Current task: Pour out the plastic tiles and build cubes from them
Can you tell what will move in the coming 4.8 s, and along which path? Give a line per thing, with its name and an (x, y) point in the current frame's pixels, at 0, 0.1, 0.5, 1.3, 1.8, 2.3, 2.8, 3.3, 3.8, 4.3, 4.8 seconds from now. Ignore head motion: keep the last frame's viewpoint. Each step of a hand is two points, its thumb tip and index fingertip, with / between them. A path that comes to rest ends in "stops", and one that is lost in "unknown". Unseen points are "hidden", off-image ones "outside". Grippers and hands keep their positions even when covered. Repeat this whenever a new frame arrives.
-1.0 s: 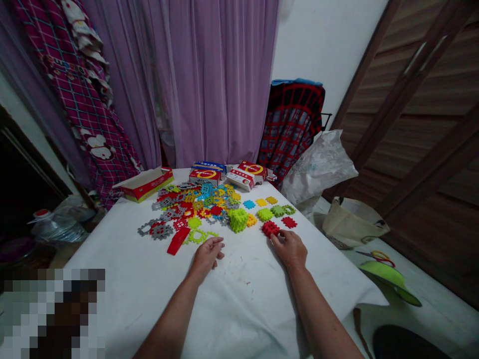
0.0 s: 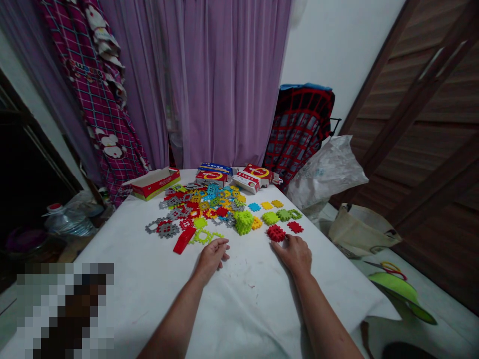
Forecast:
red tile with four holes: (186, 223) (186, 223) (184, 222) (180, 219) (214, 229) (239, 246) (241, 244) (245, 241) (248, 240) (279, 230) (277, 230)
left hand: (229, 245)/(228, 242) (228, 244)/(227, 241) (185, 221)/(189, 220) (186, 228)/(187, 229) (208, 230)/(206, 234) (237, 240)/(233, 246) (237, 233)/(235, 239) (239, 234)/(239, 236) (244, 234)/(242, 239) (237, 238)/(237, 239) (238, 239)/(237, 239)
right hand: (274, 241)/(287, 237) (274, 241)/(286, 237) (279, 237)/(288, 236) (284, 238)/(286, 238) (285, 238)/(283, 236) (248, 251)/(244, 240) (249, 250)/(246, 240) (247, 250)/(251, 246) (250, 249)/(255, 245) (281, 234)/(287, 236) (277, 235)/(284, 236)

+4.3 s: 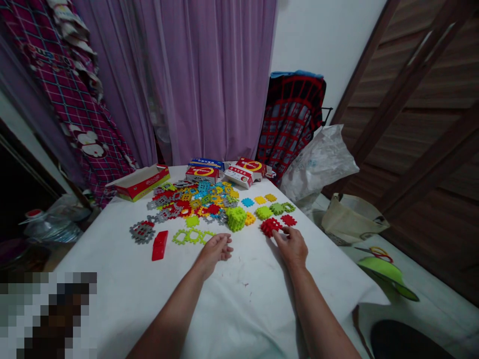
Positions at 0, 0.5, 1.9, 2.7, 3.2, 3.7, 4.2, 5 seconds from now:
red open-frame tile: (183, 211) (183, 211) (183, 217) (237, 241) (267, 223) stops
left hand: (229, 235)/(229, 236) (230, 237)/(230, 237) (185, 221)/(186, 223) (235, 238)/(234, 243) (226, 240)/(226, 240) (224, 244)/(225, 241) stops
right hand: (274, 228)/(280, 230) (270, 230)/(278, 230) (278, 230)/(279, 230) (243, 251)/(245, 243) (265, 231)/(271, 232) (270, 228)/(276, 230) (264, 229)/(280, 223) (265, 228)/(278, 222)

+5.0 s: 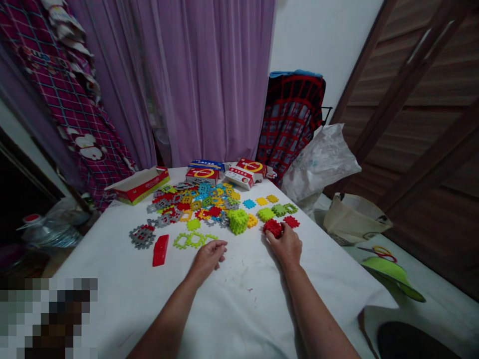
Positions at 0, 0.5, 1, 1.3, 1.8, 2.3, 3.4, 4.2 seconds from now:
solid red square tile: (184, 206) (184, 206) (183, 206) (185, 206) (190, 210) (220, 242) (213, 243) (213, 243)
left hand: (226, 247)/(226, 244) (196, 224)/(200, 220) (182, 209)/(182, 209) (186, 208)/(182, 206) (186, 209)/(186, 212) (215, 236)/(214, 237) (181, 220)/(182, 219) (180, 222)/(182, 218)
right hand: (267, 230)/(280, 223) (276, 228)/(280, 223) (277, 229)/(279, 224) (276, 229)/(278, 224) (277, 229)/(278, 224) (275, 233)/(272, 230) (263, 229)/(277, 220) (273, 229)/(278, 223)

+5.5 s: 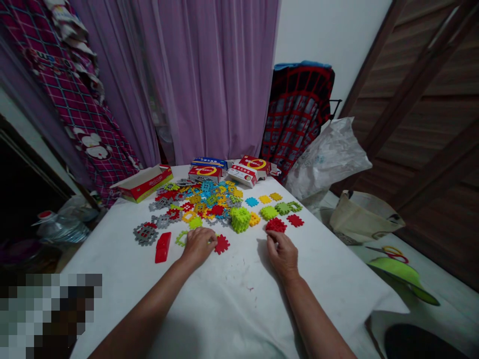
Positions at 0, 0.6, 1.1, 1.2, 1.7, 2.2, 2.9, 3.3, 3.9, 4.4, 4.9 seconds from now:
solid red square tile: (222, 243) (236, 242) (241, 246) (243, 246) (299, 221) (297, 219) stops
red open-frame tile: (174, 213) (174, 213) (174, 213) (174, 213) (174, 213) (174, 213) (174, 213) (174, 213) (174, 213) (201, 226) (235, 236)
left hand: (214, 243)/(215, 241) (236, 250)/(233, 233) (241, 258)/(241, 238) (242, 258)/(243, 237) (218, 245)/(219, 232) (216, 246)/(218, 234) (215, 247)/(219, 235) (207, 238)/(211, 229) (177, 217)/(173, 215) (193, 229)/(195, 226) (233, 237)/(228, 236)
right hand: (270, 237)/(266, 233) (258, 244)/(255, 240) (251, 255)/(249, 247) (252, 256)/(250, 248) (304, 225)/(307, 225) (298, 225)/(300, 225) (296, 224)/(299, 225) (299, 223)/(302, 225) (303, 224)/(303, 226) (309, 225)/(307, 223) (256, 243)/(257, 239)

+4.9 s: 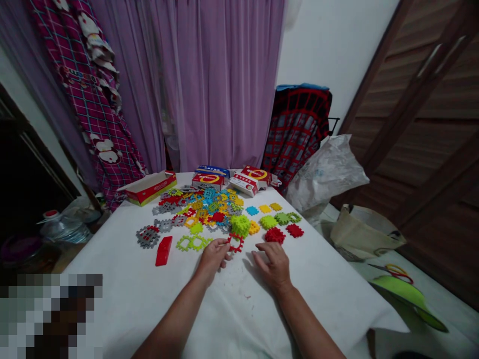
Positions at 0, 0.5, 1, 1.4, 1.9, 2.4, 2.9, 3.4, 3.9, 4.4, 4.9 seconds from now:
red open-frame tile: (235, 242) (237, 246) (237, 253) (244, 248) (276, 233) stops
lime green open-frame tile: (198, 242) (198, 242) (198, 242) (198, 242) (198, 242) (198, 242) (198, 242) (198, 242) (198, 242) (193, 244) (182, 246)
left hand: (233, 243)/(228, 243) (235, 245)/(231, 246) (234, 245)/(236, 243) (235, 242)/(233, 236) (234, 250)/(234, 246) (234, 251)/(234, 247) (230, 247)/(229, 243) (207, 244)/(208, 241) (183, 251)/(188, 246) (188, 254)/(193, 246) (186, 252)/(186, 250)
right hand: (256, 251)/(256, 247) (246, 258)/(248, 249) (248, 259)/(245, 247) (253, 255)/(255, 248) (280, 237)/(285, 238) (294, 235)/(289, 232) (292, 235)/(285, 231) (296, 238)/(290, 236) (212, 247)/(210, 241) (212, 251)/(217, 241) (211, 248)/(215, 241)

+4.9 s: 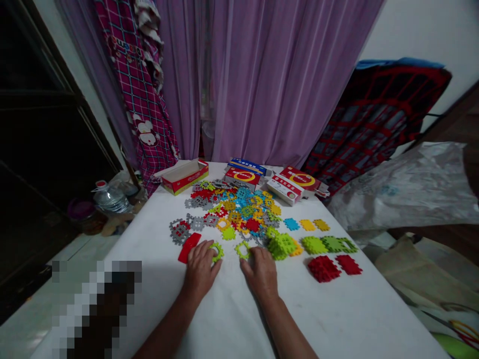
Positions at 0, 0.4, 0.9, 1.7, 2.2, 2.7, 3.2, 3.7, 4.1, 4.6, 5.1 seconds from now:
lime green open-frame tile: (243, 250) (237, 258) (240, 257) (241, 257) (250, 259) (287, 244) (281, 246) stops
lime green open-frame tile: (215, 251) (216, 249) (211, 252) (214, 251) (215, 252) (217, 251) (216, 251) (214, 250) (215, 248) (216, 248) (240, 259)
left hand: (218, 259)/(217, 255) (218, 260)/(227, 246) (222, 269)/(233, 262) (222, 269)/(234, 262) (216, 259)/(223, 253) (216, 259)/(223, 252) (215, 259)/(221, 252) (200, 251)/(202, 242) stops
right hand: (244, 259)/(248, 251) (251, 262)/(242, 250) (250, 265)/(246, 262) (239, 265)/(249, 260) (253, 269)/(260, 259) (287, 249)/(300, 242) (289, 249)/(301, 242) (227, 264)/(229, 254) (219, 261)/(224, 251) (219, 257)/(218, 253) (257, 269)/(253, 269)

